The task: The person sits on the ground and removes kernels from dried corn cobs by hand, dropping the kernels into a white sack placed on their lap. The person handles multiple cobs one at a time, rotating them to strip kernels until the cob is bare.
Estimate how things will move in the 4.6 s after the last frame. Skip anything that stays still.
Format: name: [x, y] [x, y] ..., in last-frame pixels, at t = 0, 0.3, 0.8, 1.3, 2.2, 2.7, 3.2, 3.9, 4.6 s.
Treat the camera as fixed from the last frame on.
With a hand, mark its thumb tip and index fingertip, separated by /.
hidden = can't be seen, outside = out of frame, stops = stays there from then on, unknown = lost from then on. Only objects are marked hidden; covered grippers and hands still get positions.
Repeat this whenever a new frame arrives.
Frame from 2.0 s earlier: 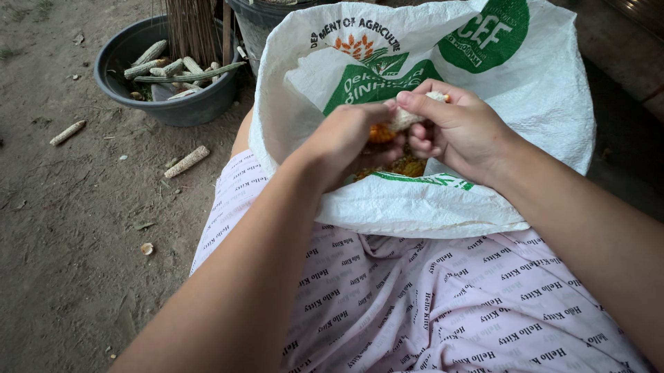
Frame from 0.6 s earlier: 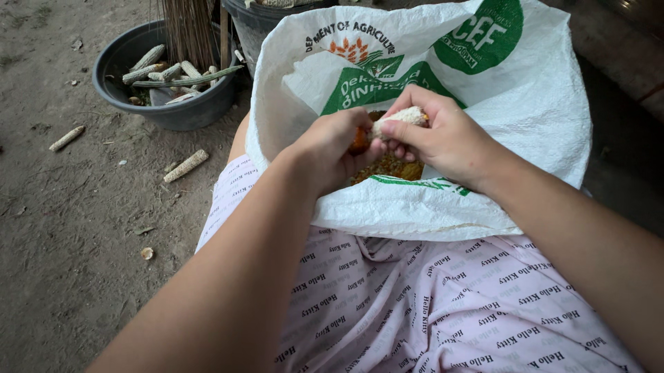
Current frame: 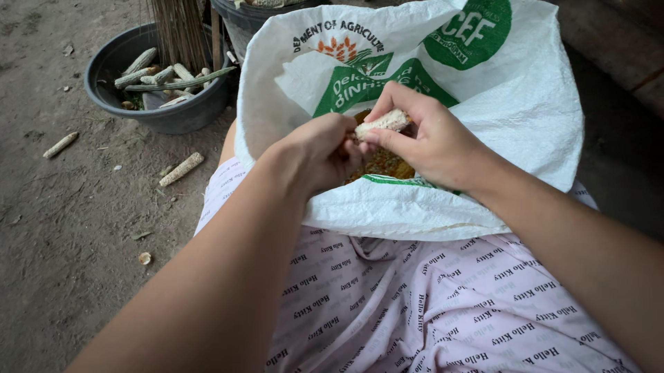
mostly shelled white corn cob: [376, 127] [382, 130] [380, 134] [397, 117] [404, 122] [406, 124] [408, 123] [402, 119] [397, 126]
left hand: [361, 126]/[370, 135] [369, 119]/[372, 126] [360, 129]/[376, 125] [369, 119]/[371, 130] [372, 131]/[381, 134] [390, 131]/[384, 132] [379, 128]/[393, 122] [375, 118]/[390, 123] [370, 125]/[384, 134]
right hand: [369, 133]/[375, 131] [378, 139]/[380, 128] [384, 137]/[385, 132] [402, 117]/[402, 91] [398, 119]/[394, 120] [396, 121]/[392, 133] [397, 123]/[388, 128] [387, 131]/[386, 127] [382, 140]/[381, 129]

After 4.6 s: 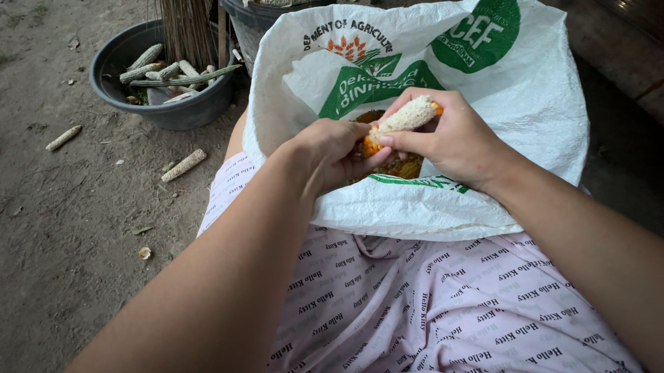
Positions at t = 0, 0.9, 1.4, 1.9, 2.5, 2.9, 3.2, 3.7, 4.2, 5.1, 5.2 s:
mostly shelled white corn cob: [399, 124] [410, 106] [409, 112] [406, 114] [404, 113] [412, 121] [407, 124] [405, 125] [406, 107] [412, 111] [413, 112]
left hand: [371, 123]/[386, 132] [377, 122]/[385, 124] [373, 112]/[376, 128] [383, 111]/[386, 126] [372, 106]/[380, 129] [385, 122]/[387, 124] [378, 122]/[379, 128] [375, 110]/[381, 128] [378, 118]/[385, 124] stops
right hand: [384, 138]/[384, 127] [400, 115]/[389, 128] [393, 127]/[383, 118] [392, 131]/[383, 115] [390, 134]/[384, 116] [399, 116]/[396, 116] [391, 128]/[394, 119] [385, 136]/[390, 126] [402, 114]/[401, 94] [400, 116]/[387, 118] [399, 117]/[388, 118]

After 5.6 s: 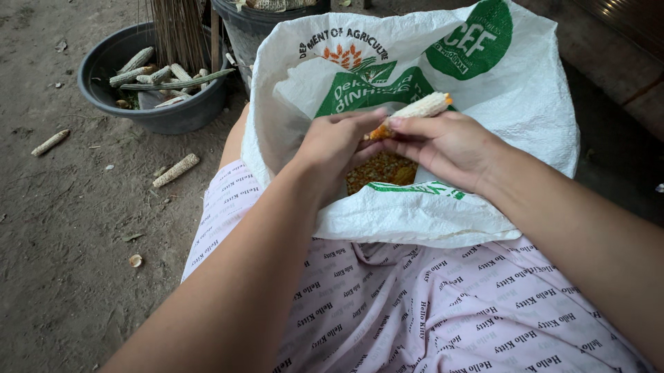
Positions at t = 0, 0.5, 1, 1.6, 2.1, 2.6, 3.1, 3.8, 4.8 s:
mostly shelled white corn cob: [411, 114] [410, 119] [408, 120] [406, 118] [399, 119] [402, 119] [405, 105] [403, 102] [399, 148]
left hand: [374, 123]/[377, 124] [383, 140]/[377, 137] [379, 147]/[373, 133] [376, 124]/[372, 128] [367, 132]/[378, 147] [377, 131]/[370, 137] [387, 128]/[386, 141] [387, 130]/[385, 140] [371, 120]/[376, 121]
right hand: [399, 119]/[390, 118] [394, 127]/[383, 127] [392, 131]/[383, 129] [391, 129]/[380, 127] [383, 139]/[380, 140] [389, 129]/[379, 132] [398, 112]/[385, 123] [404, 110]/[391, 123] [387, 128]/[384, 148]

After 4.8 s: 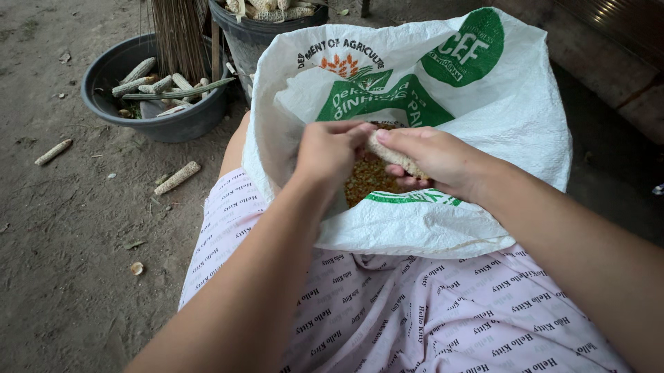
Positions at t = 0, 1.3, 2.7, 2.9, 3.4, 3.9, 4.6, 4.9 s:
mostly shelled white corn cob: [394, 154] [393, 130] [384, 122] [375, 122] [369, 119] [391, 111] [369, 117] [323, 52]
left hand: [367, 128]/[372, 128] [392, 157]/[394, 153] [367, 129]/[377, 140] [386, 130]/[378, 157] [384, 119]/[391, 149] [367, 135]/[380, 132] [347, 89]/[363, 96] [295, 70]/[280, 33]
right hand: [382, 135]/[380, 155] [408, 110]/[386, 117] [395, 135]/[382, 138] [388, 143]/[382, 140] [394, 140]/[383, 140] [411, 128]/[394, 133] [378, 132]/[371, 132] [339, 53]/[335, 61]

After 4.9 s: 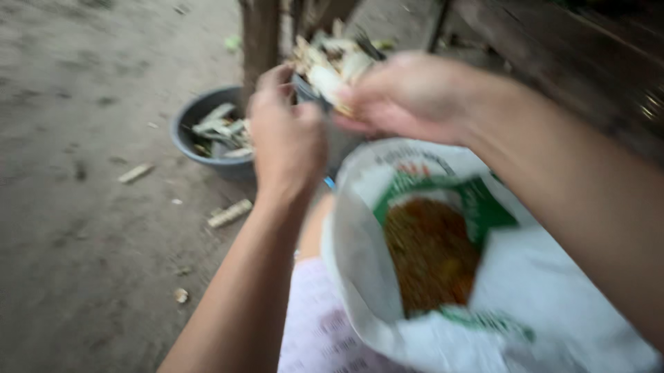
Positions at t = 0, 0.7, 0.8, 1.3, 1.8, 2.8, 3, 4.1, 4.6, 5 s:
orange corn cob with kernels: hidden hidden hidden [403, 142] [411, 144] [394, 145] [397, 162] [416, 183] [413, 198] [416, 200]
left hand: [304, 106]/[290, 70] [382, 212]/[383, 206] [363, 223]/[364, 199] [368, 163]/[375, 127] [385, 135]/[380, 127] [372, 150]/[377, 141] [371, 148]/[380, 144] [375, 170]/[378, 168] [376, 164]/[379, 175] [375, 168]/[380, 176]
right hand: [349, 92]/[343, 98] [408, 199]/[405, 209] [384, 195]/[386, 198] [427, 180]/[429, 157] [412, 170]/[414, 132] [413, 125]/[401, 131] [408, 148]/[395, 153] [396, 166]/[399, 176] [395, 171]/[397, 186] [396, 177]/[399, 190]

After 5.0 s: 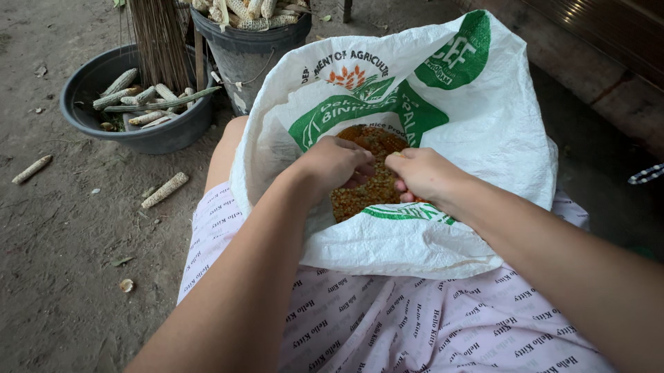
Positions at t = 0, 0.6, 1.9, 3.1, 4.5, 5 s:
orange corn cob with kernels: [411, 182] [406, 184] [413, 179] [393, 176] [419, 175] [408, 179]
right hand: [389, 161]/[393, 174] [387, 168]/[392, 183] [389, 155]/[396, 167] [392, 152]/[379, 158] [391, 151]/[399, 156] [392, 167]/[391, 167]

